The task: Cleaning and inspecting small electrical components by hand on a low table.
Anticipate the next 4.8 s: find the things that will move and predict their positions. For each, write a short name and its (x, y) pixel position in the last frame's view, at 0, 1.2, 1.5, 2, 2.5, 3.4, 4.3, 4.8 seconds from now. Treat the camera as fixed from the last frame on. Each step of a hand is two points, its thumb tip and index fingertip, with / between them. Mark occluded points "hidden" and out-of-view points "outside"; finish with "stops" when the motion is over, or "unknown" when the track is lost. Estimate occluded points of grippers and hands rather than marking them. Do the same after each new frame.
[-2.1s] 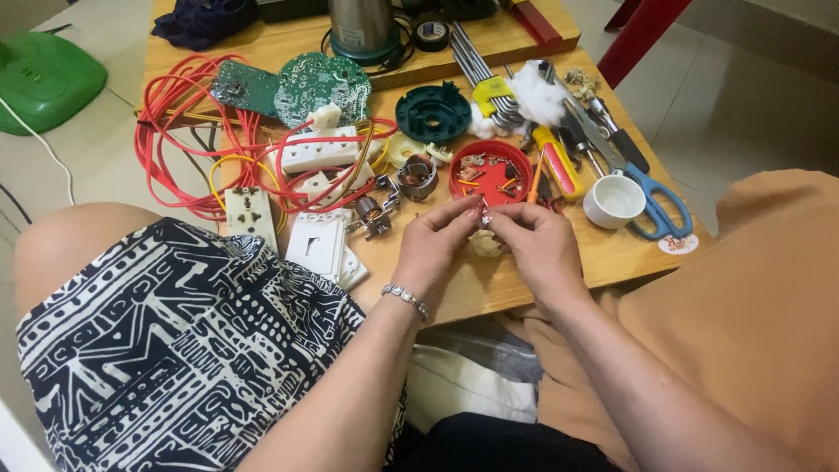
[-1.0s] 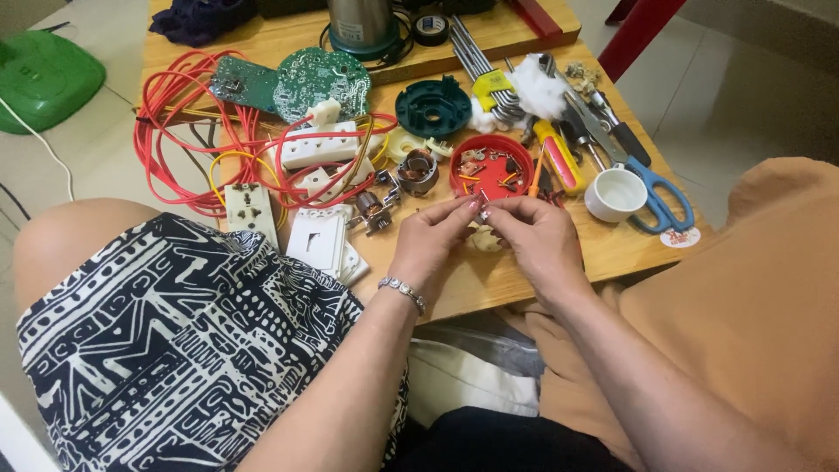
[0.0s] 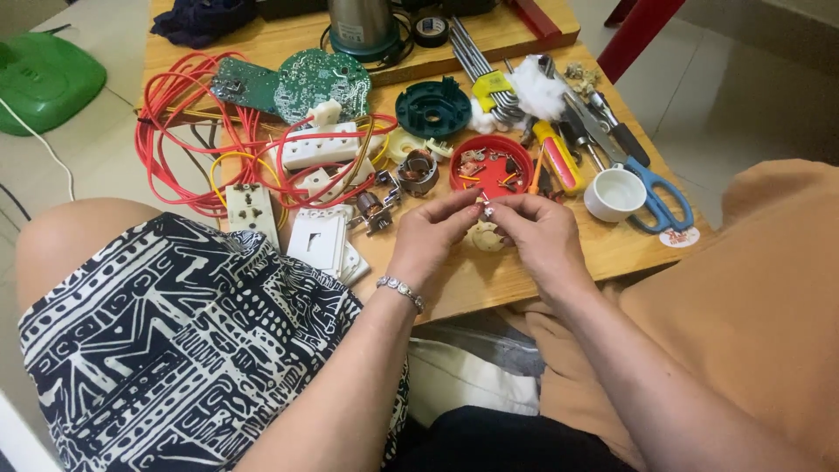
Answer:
left hand: (482, 212)/(473, 192) (478, 203)/(466, 192) (489, 213)/(479, 196) (465, 199)/(460, 192) (468, 200)/(464, 205) (482, 214)/(479, 192) (484, 213)/(480, 191) (484, 206)/(476, 193)

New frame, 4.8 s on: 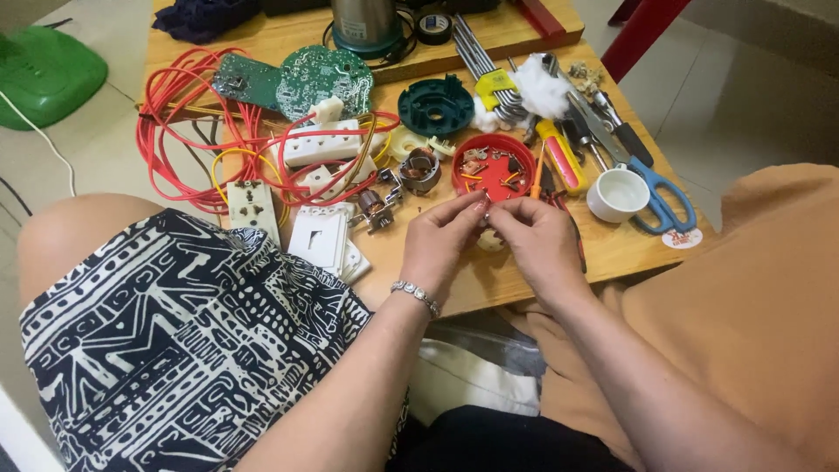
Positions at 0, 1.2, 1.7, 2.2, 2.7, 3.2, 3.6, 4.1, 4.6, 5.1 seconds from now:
small white cotton wad: (486, 216) (505, 201) (503, 207) (507, 203) (515, 202) (515, 199) (515, 197) (508, 203) (492, 212) (494, 214)
cream plastic disc with centre hole: (489, 239) (489, 239) (492, 242) (494, 239) (496, 236) (469, 185) (490, 196) (498, 222) (477, 212) (483, 209)
left hand: (487, 207)/(478, 193) (475, 249)/(466, 217) (495, 262)/(479, 233) (508, 271)/(505, 242) (491, 251)/(483, 243) (456, 185)/(456, 188) (487, 204)/(472, 192) (499, 217)/(496, 212) (467, 212)/(458, 196) (475, 214)/(469, 189)
right hand: (486, 215)/(489, 215) (512, 207)/(512, 207) (510, 212)/(509, 212) (513, 207)/(514, 208) (523, 209)/(523, 210) (526, 209)/(524, 208) (520, 201)/(518, 200) (515, 213)/(516, 200) (501, 221)/(494, 208) (501, 216)/(498, 205)

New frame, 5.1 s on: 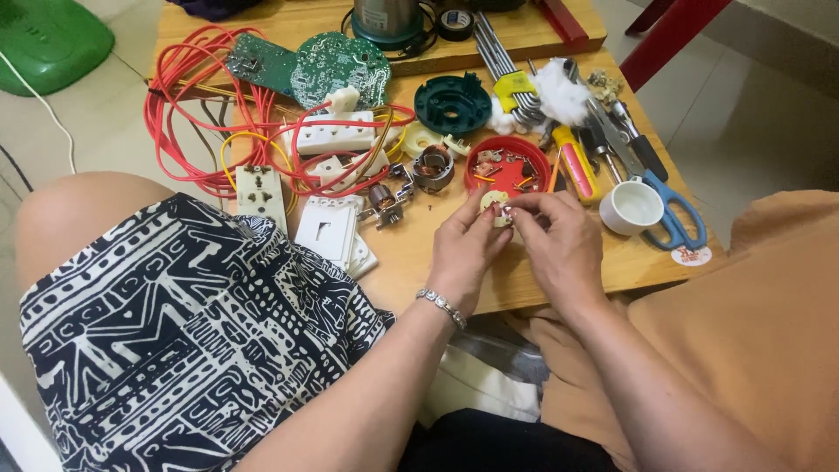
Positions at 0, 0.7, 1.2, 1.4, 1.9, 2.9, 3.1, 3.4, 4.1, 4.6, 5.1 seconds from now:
small white cotton wad: (506, 212) (507, 208) (508, 210) (508, 209) (497, 208) (485, 222) (484, 222) (496, 215) (508, 210) stops
cream plastic disc with centre hole: (496, 207) (506, 219) (507, 221) (506, 220) (499, 220) (478, 205) (478, 205) (478, 206) (498, 217) stops
left hand: (486, 211)/(480, 185) (515, 233)/(508, 202) (518, 233)/(506, 205) (514, 232)/(503, 203) (484, 205)/(496, 205) (474, 198)/(471, 192) (473, 199)/(469, 192) (465, 198)/(464, 192) (486, 205)/(485, 200) stops
right hand: (514, 215)/(511, 203) (515, 214)/(513, 204) (515, 217)/(514, 207) (516, 214)/(515, 205) (504, 219)/(505, 209) (491, 226)/(487, 219) (492, 224)/(487, 218) (501, 218)/(500, 212) (516, 213)/(518, 206) (513, 213)/(516, 204) (509, 214)/(510, 204)

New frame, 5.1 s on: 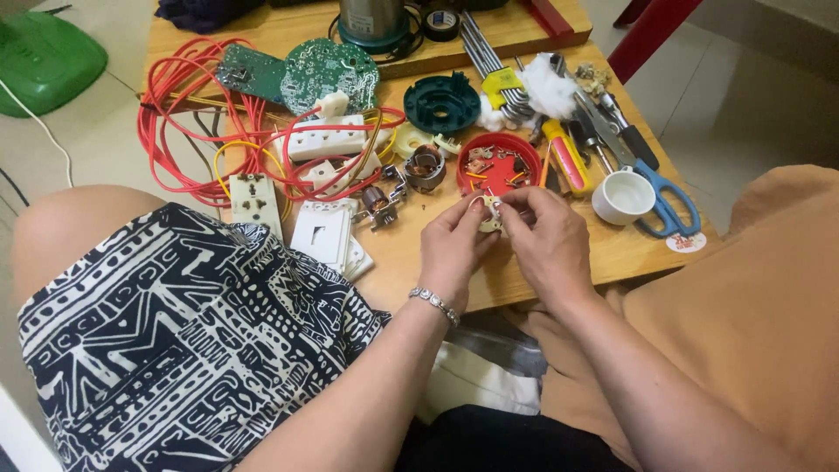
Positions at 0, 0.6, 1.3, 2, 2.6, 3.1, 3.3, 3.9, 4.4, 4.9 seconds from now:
left hand: (478, 203)/(477, 195) (478, 206)/(476, 195) (479, 207)/(482, 190) (464, 200)/(464, 184) (479, 205)/(480, 190) (468, 203)/(481, 189) (463, 200)/(476, 187) (469, 197)/(473, 181) (478, 202)/(479, 184) (467, 197)/(471, 183)

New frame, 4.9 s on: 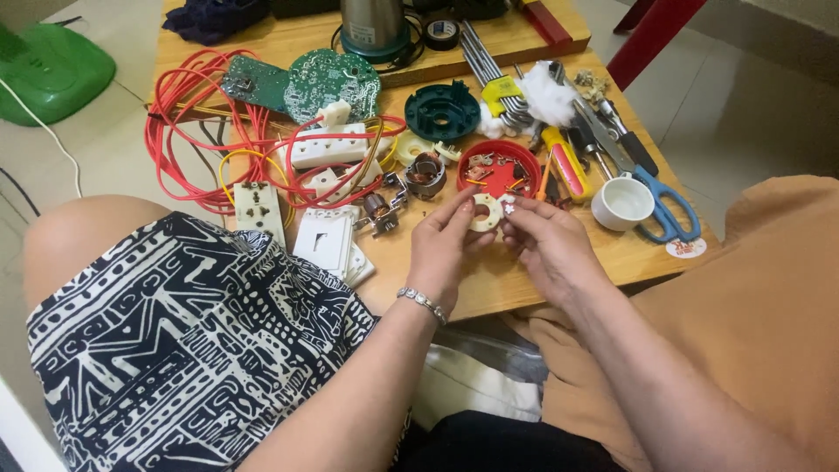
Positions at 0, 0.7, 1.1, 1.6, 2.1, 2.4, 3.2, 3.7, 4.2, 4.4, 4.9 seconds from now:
small white cotton wad: (507, 203) (485, 219) (493, 217) (492, 211) (482, 221) (474, 221) (481, 220) (488, 211) (486, 215) stops
left hand: (466, 203)/(469, 189) (466, 202)/(465, 191) (468, 201)/(467, 190) (467, 203)/(474, 191) (465, 201)/(470, 186) (461, 202)/(464, 187) (474, 199)/(473, 191) (482, 207)/(482, 203) (477, 203)/(478, 201) (475, 203)/(477, 203) (489, 211)/(483, 208)
right hand: (506, 209)/(507, 199) (491, 224)/(493, 213) (500, 221)/(501, 214) (499, 220)/(499, 211) (486, 229)/(488, 219) (479, 232)/(479, 219) (487, 230)/(490, 220) (492, 223)/(494, 213) (490, 224)/(492, 218) (489, 228)/(489, 222) (495, 221)/(496, 214)

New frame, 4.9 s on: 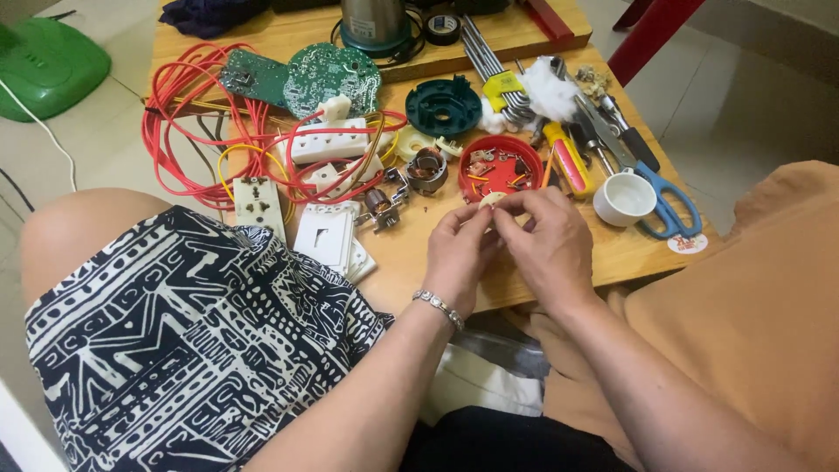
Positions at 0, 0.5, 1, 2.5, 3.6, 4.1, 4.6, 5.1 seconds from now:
small white cotton wad: (485, 214) (483, 216) (483, 215) (501, 207) (493, 206) (494, 205) (495, 204) (500, 200)
left hand: (490, 207)/(484, 204) (475, 205)/(478, 204) (475, 205)/(476, 204) (493, 196)/(491, 188) (490, 193)/(479, 188) (501, 197)/(489, 186) (490, 196)/(486, 200) (489, 193)/(486, 193)

